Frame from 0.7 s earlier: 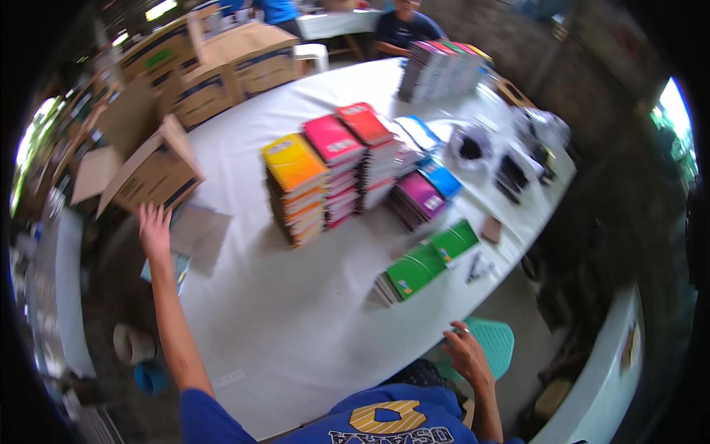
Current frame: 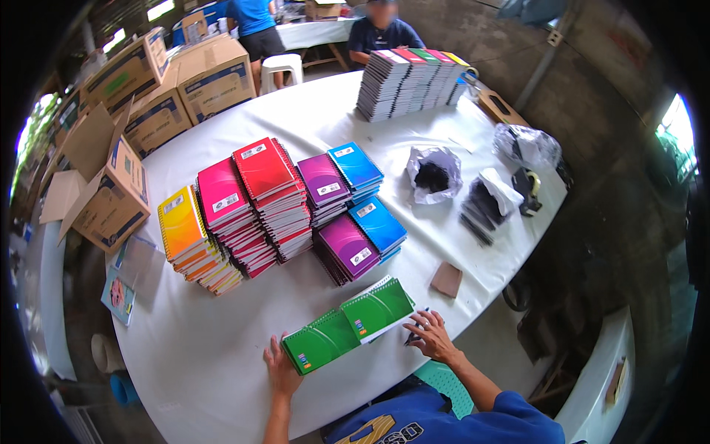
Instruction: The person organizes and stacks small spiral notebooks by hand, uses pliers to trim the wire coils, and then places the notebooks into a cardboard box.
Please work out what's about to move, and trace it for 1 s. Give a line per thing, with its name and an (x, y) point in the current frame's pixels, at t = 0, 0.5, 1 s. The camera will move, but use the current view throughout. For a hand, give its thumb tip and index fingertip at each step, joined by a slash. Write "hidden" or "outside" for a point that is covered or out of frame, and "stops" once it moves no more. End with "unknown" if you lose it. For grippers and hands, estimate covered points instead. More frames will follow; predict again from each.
stack of green spiral notebooks: (319, 342) (331, 341) (346, 327)
stack of green spiral notebooks: (377, 309) (377, 309) (403, 295)
small pliers: (417, 330) (429, 279) hidden
left hand: (311, 365)/(294, 340) (320, 359)/(312, 340) (340, 358)/(322, 330)
right hand: (412, 343)/(406, 327) (427, 289)/(426, 272) (431, 281)/(429, 266)

